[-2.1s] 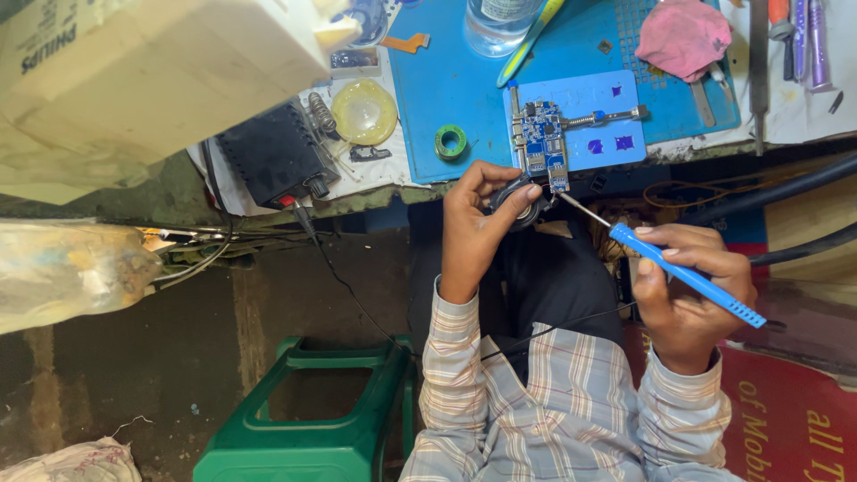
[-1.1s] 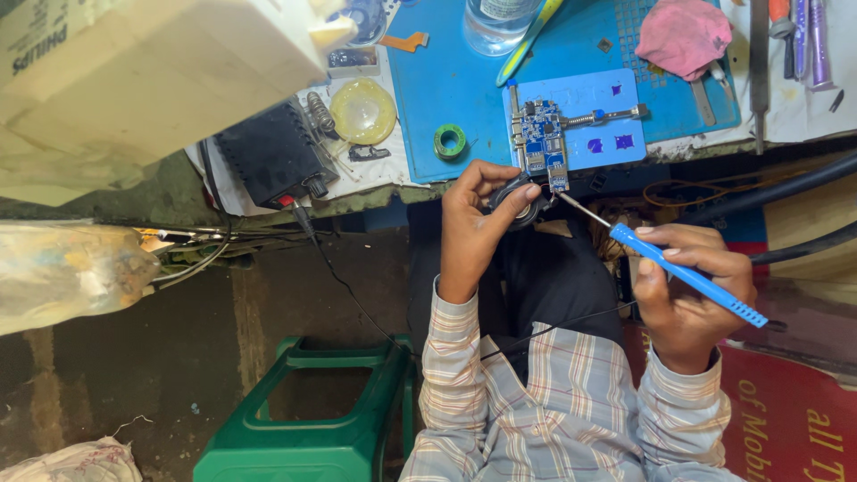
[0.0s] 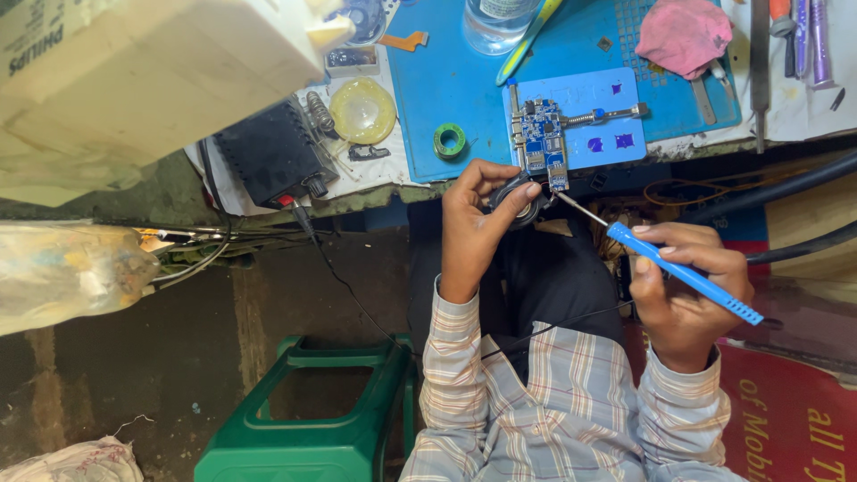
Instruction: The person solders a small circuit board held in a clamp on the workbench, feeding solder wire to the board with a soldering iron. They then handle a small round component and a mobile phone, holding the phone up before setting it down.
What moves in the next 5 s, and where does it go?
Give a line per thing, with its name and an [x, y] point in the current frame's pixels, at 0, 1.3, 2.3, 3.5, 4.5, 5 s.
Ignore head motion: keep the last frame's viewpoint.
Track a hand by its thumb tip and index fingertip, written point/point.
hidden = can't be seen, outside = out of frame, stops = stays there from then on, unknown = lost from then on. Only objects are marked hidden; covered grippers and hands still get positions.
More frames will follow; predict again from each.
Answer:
left hand: [533, 190]/[518, 176] [531, 191]/[517, 177] [520, 202]/[518, 179] [519, 197]/[519, 177] [523, 195]/[521, 173] [526, 195]/[521, 173]
right hand: [642, 254]/[681, 249] [653, 256]/[689, 255] [661, 256]/[700, 256] [657, 256]/[695, 254] [639, 252]/[677, 246] [646, 254]/[685, 253]

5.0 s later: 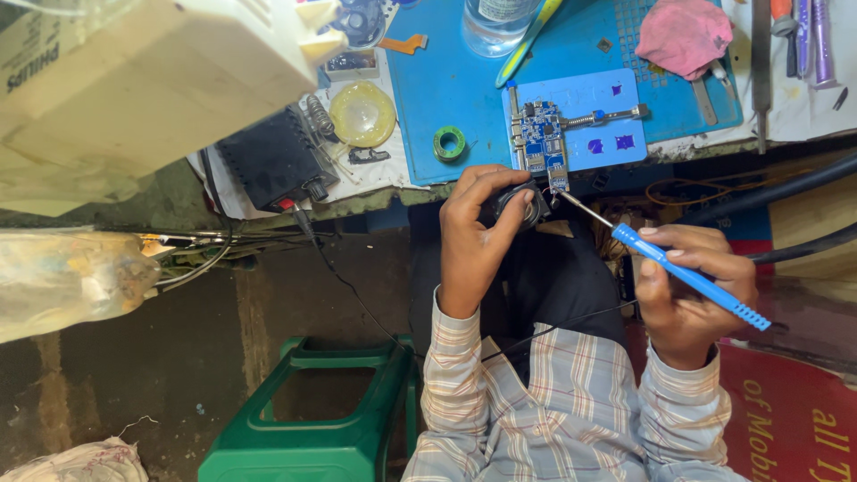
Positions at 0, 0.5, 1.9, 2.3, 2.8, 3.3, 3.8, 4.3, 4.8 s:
blue-handled soldering iron: [666, 260] [661, 257] [661, 258] [679, 259] [695, 269] [694, 269] [665, 257] stops
left hand: [526, 196]/[520, 175] [526, 196]/[520, 175] [522, 203]/[541, 185] [527, 197]/[523, 171] [528, 196]/[539, 167] [533, 200]/[541, 171] stops
right hand: [649, 255]/[688, 253] [645, 252]/[684, 248] [646, 253]/[685, 251] [664, 259]/[704, 258] [681, 267]/[720, 268] [681, 267]/[717, 265] [649, 256]/[683, 250] [641, 254]/[675, 248] [640, 252]/[676, 244]

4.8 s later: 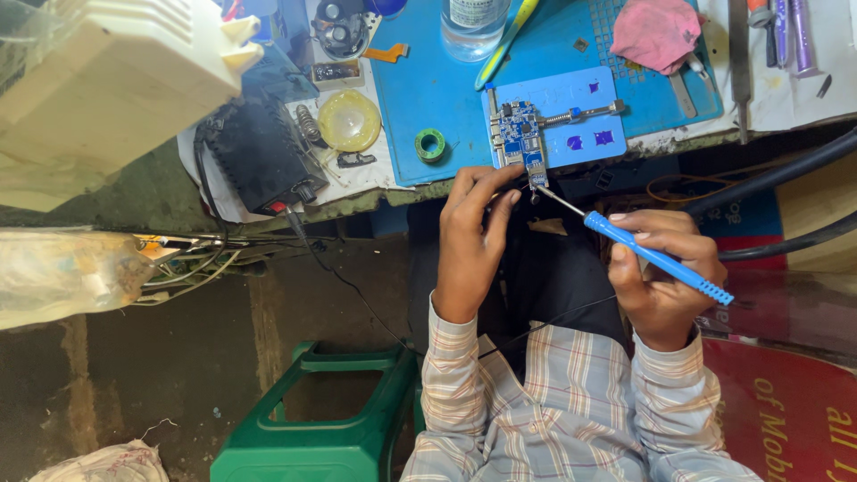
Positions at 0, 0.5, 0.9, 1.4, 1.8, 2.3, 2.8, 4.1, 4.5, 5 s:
right hand: [616, 242]/[651, 233] [621, 246]/[656, 240] [618, 246]/[651, 240] [617, 247]/[654, 237] [616, 245]/[650, 239] [617, 247]/[653, 240] [619, 247]/[656, 238] [618, 246]/[653, 241] [624, 247]/[659, 242] [631, 246]/[669, 241]

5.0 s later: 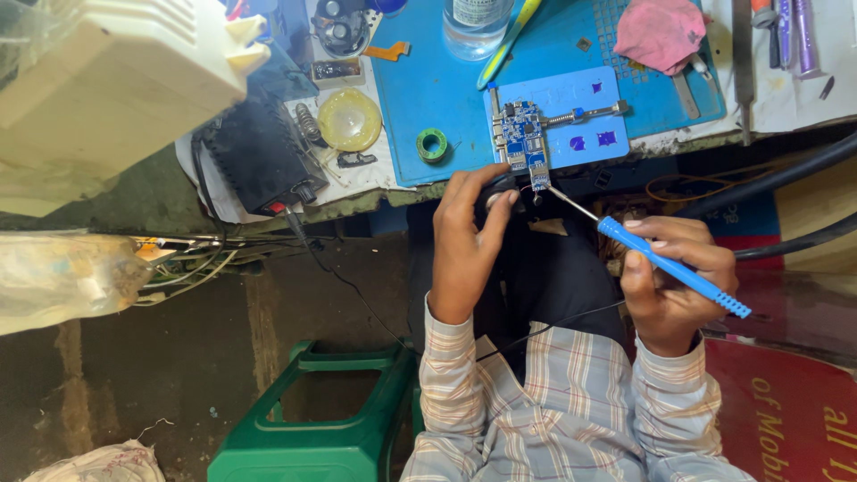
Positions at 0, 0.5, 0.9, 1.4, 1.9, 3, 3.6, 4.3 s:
blue-handled soldering iron: [649, 250] [658, 250] [655, 249] [665, 251] [690, 257] [684, 262] [672, 262] [542, 294]
small round black speaker: [499, 197] [496, 201] [501, 198] [506, 178] [499, 199] [515, 195] [515, 186] [515, 186]
left hand: [510, 194]/[505, 166] [500, 200]/[493, 176] [502, 198]/[493, 178] [492, 183]/[479, 158] [492, 213]/[459, 175] [510, 209]/[497, 189] [486, 215]/[477, 203] [526, 315]/[523, 297]
right hand: [634, 249]/[673, 244] [642, 252]/[681, 246] [642, 250]/[676, 247] [652, 253]/[690, 247] [678, 263]/[716, 256] [674, 263]/[704, 260] [664, 267]/[694, 261] [558, 275]/[547, 265]

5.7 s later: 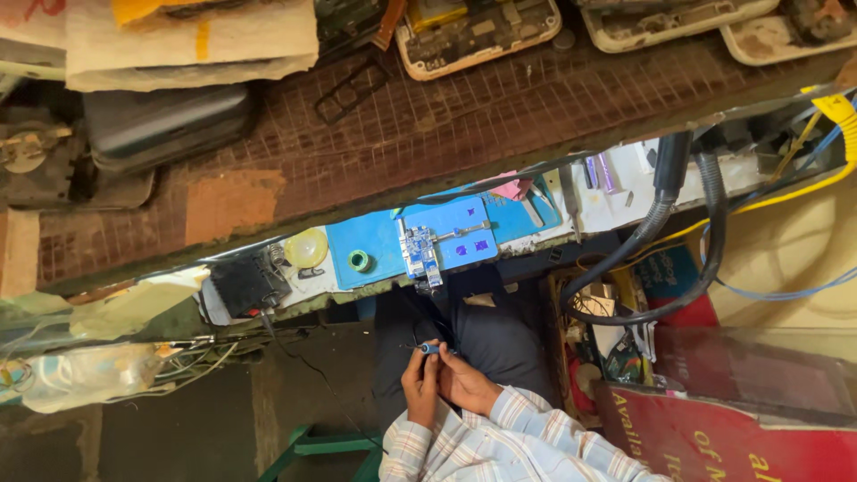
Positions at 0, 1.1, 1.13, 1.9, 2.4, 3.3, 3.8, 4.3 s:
blue-handled soldering iron: [430, 349] [394, 345] [397, 344] [407, 343] [411, 338] stops
left hand: [436, 342]/[438, 327] [406, 338]/[408, 330] [408, 338]/[410, 331] [414, 344]/[414, 335] [417, 337]/[419, 328] [432, 335]/[430, 330] [426, 329]/[424, 324] [424, 328]/[424, 322]
right hand: [429, 325]/[406, 333] [391, 383]/[405, 403] [392, 388]/[407, 404] [467, 337]/[466, 331] [484, 281]/[479, 274] [545, 87]/[544, 75] [557, 72]/[560, 65] [573, 99]/[566, 99]

